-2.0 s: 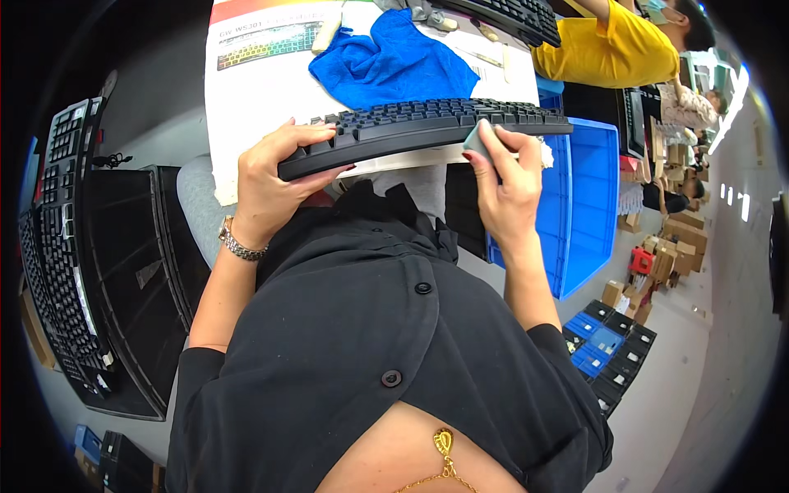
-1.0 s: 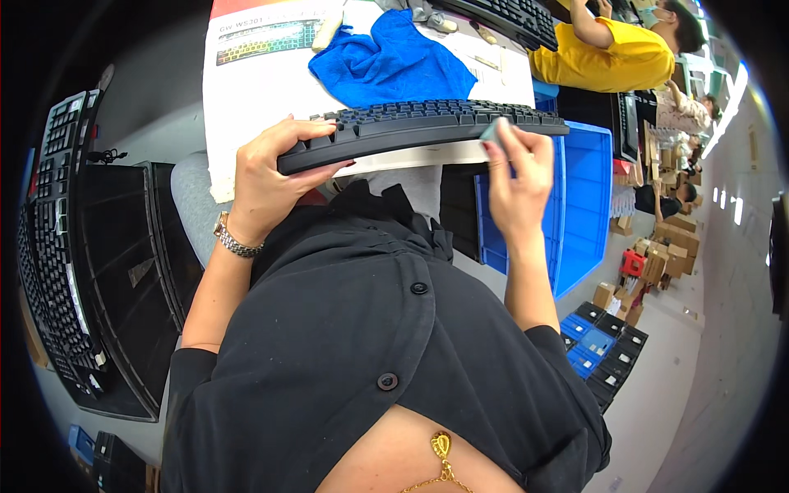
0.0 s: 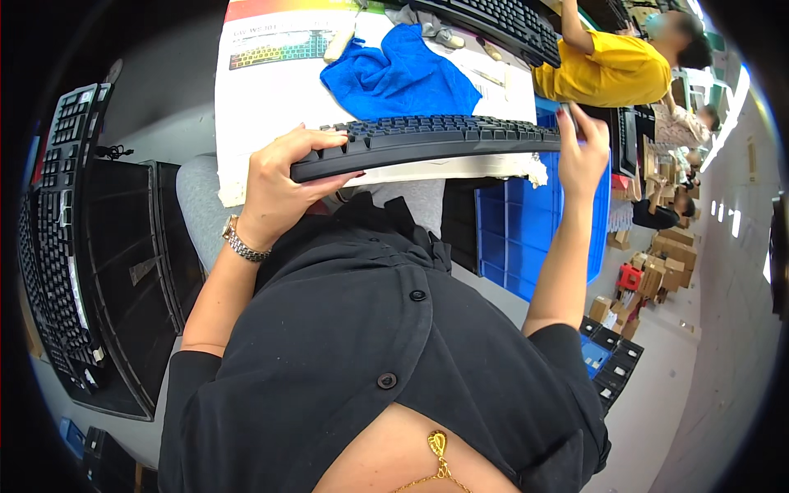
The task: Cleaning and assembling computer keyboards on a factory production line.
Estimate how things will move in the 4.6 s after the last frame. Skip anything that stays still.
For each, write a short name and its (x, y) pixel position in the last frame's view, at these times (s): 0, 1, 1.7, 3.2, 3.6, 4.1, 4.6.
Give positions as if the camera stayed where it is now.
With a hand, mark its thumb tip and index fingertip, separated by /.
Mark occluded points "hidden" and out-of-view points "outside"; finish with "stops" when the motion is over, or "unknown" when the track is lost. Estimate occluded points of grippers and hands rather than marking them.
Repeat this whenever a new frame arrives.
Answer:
gray-green sanding block: (568, 117) (468, 72) stops
gray wrapped polishing stick with pale tip: (449, 39) (566, 138) (552, 149) (463, 140) (485, 138) (588, 153) (375, 157)
right hand: (552, 117)/(561, 109) (558, 145)/(561, 121) (516, 154)/(519, 134) (458, 148)/(464, 124) (478, 145)/(487, 123) (567, 143)/(572, 137) (381, 166)/(380, 132)

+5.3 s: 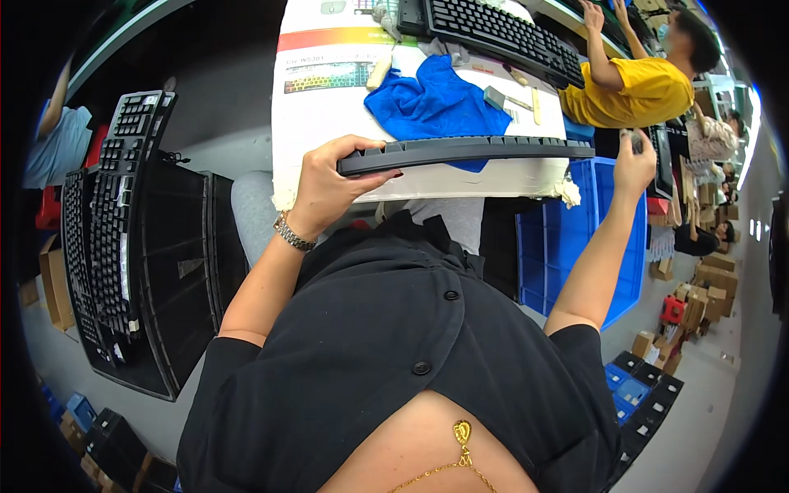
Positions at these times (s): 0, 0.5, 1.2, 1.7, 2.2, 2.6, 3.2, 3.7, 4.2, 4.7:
black keyboard: (469, 149) (473, 142) (468, 116) (473, 117) (480, 123) (483, 126) (473, 146) (464, 135) (465, 128) (453, 117)
gray wrapped polishing stick with pale tip: (634, 142) (479, 62) stops
left hand: (389, 174)/(381, 148) (381, 168)/(373, 135) (319, 61)/(342, 76) (321, 64)/(360, 83) (333, 68)/(377, 92) (353, 93)/(373, 102) (345, 134)/(354, 139) (323, 137)/(337, 144) (331, 137)/(350, 146) (312, 161)/(305, 125)
right hand: (622, 135)/(630, 134) (594, 90)/(594, 83) (594, 107)/(556, 106) (590, 108)/(555, 116) (592, 116)/(561, 122) (598, 117)/(569, 119) (591, 117)/(555, 127) (591, 107)/(558, 113) (590, 104)/(553, 101) (586, 94)/(556, 95)

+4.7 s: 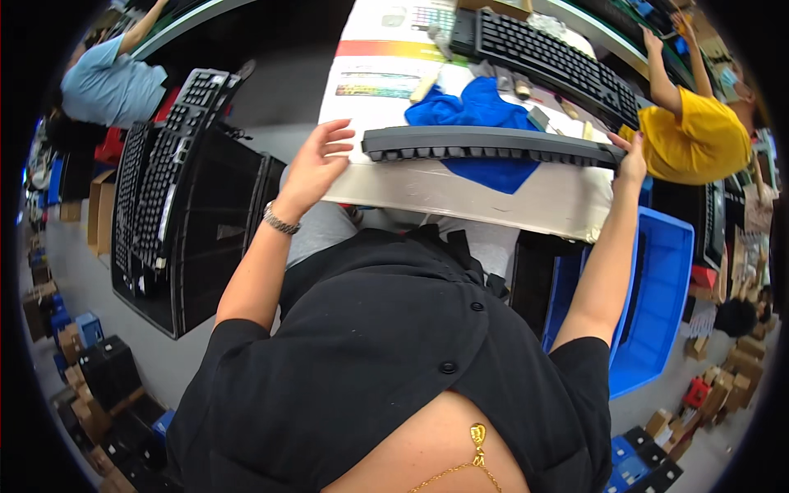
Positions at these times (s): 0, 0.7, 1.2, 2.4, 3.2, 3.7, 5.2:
black keyboard: (503, 144) (507, 133) (505, 141) (500, 155) (489, 158) (490, 156) (496, 155)
left hand: (347, 160)/(348, 126) (411, 128)/(408, 120) (395, 100)/(404, 112) (375, 130)/(389, 134) (378, 144)/(383, 151) (378, 143)/(382, 150) (375, 139)/(381, 145)
right hand: (639, 137)/(609, 135) (643, 119)/(606, 120) (637, 122)/(608, 135) (629, 182)/(639, 168) (507, 172)/(599, 172) (523, 165)/(604, 168) (605, 167)/(602, 157)

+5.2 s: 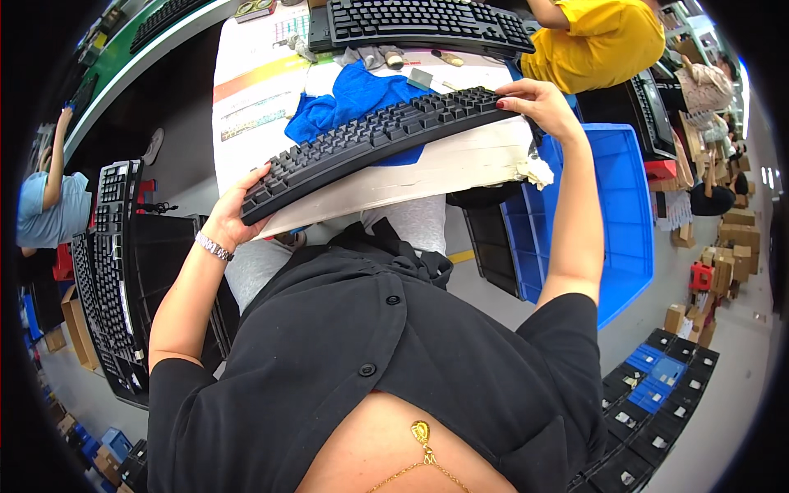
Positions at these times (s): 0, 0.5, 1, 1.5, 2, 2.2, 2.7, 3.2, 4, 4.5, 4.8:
black keyboard: (382, 134) (379, 133) (382, 133) (385, 129) (386, 132) (390, 133) (383, 126) (380, 126) (374, 143) stops
left hand: (265, 168)/(276, 171) (264, 169)/(274, 170) (263, 168)/(273, 171) (264, 169)/(274, 172) (266, 166)/(276, 166) (268, 162)/(278, 162) (273, 161)/(281, 169) (253, 161)/(265, 171) (307, 178)/(219, 168) (255, 180)/(226, 170) (235, 181)/(217, 167)
right hand: (503, 100)/(498, 90) (484, 107)/(482, 88) (535, 86)/(538, 82) (491, 105)/(522, 78) (526, 111)/(537, 99) (526, 115)/(528, 105) (526, 81)/(527, 91) (519, 83)/(514, 93) (529, 126)/(519, 131) stops

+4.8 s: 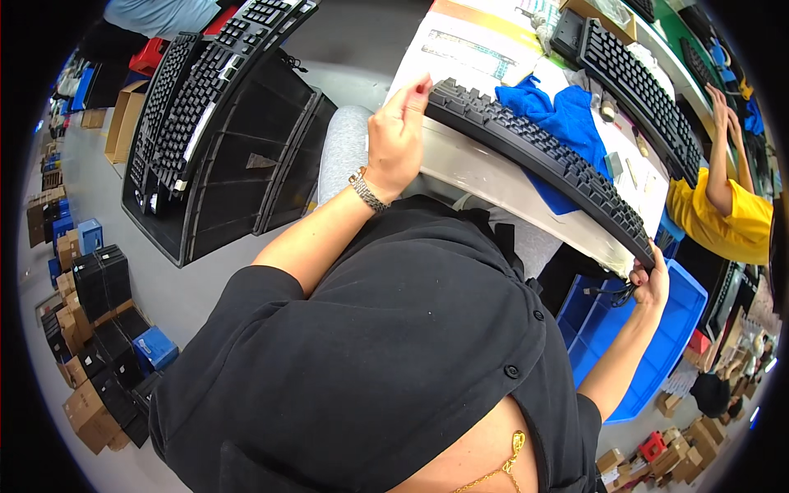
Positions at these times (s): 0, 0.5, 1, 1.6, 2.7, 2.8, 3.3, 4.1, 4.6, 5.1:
black keyboard: (555, 161) (551, 158) (563, 161) (559, 158) (549, 164) (546, 165) (463, 128) (449, 121) (450, 114) (459, 114)
gray-green sanding block: (614, 164) (614, 164) (614, 164) (614, 164) (619, 160) (623, 155) (402, 123) (389, 118) (402, 110) (424, 115)
left hand: (432, 100)/(417, 72) (453, 121)/(455, 70) (430, 96)/(449, 83) (430, 90)/(450, 85) (456, 161)/(463, 122) (457, 163)/(465, 123) (461, 153)/(466, 118) (455, 136)/(468, 110) (458, 130)/(470, 101) (459, 129)/(471, 98)
right hand: (655, 243)/(645, 239) (657, 240)/(647, 237) (658, 238)/(649, 233) (659, 237)/(651, 232) (617, 159)/(625, 156) (623, 164)/(629, 156) (471, 148)/(446, 111) (458, 141)/(432, 112) (457, 133)/(428, 105) (455, 130)/(429, 102)

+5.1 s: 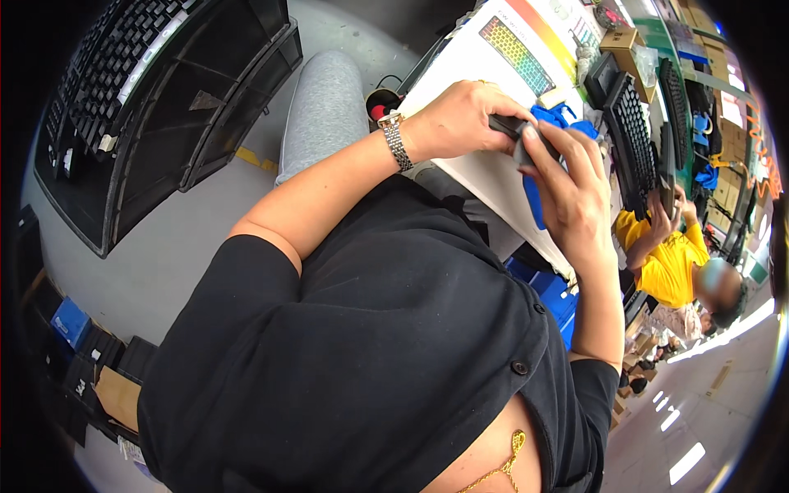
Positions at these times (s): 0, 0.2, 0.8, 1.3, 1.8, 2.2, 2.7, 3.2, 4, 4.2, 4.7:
black keyboard: (507, 127) (501, 130) (534, 157) (565, 186) (563, 184) (524, 144) hidden hidden (572, 192) (573, 196) (550, 168)
gray-green sanding block: (526, 150) (521, 150) (533, 98) (579, 123) stops
gray wrapped polishing stick with pale tip: hidden hidden hidden (593, 140) (600, 159) (534, 161) (496, 116) (481, 110) (627, 178) (607, 161) (607, 161)
left hand: (501, 141)/(528, 119) (499, 145)/(526, 124) (500, 158)/(519, 127) (496, 162)/(519, 132) (503, 165)/(524, 134) (509, 159)/(525, 132) (501, 149)/(511, 126) (504, 147)/(530, 99) (506, 159)/(525, 77) (496, 151)/(508, 71) (473, 123)/(491, 48)
right hand: (526, 162)/(519, 127) (531, 172)/(526, 139) (544, 119)/(544, 82) (593, 150)/(600, 145) (593, 174)/(600, 141) (548, 176)/(540, 139) (534, 141)/(509, 104) (513, 133)/(503, 108) (633, 191)/(639, 181) (647, 234)/(647, 229) (582, 250)/(589, 236)

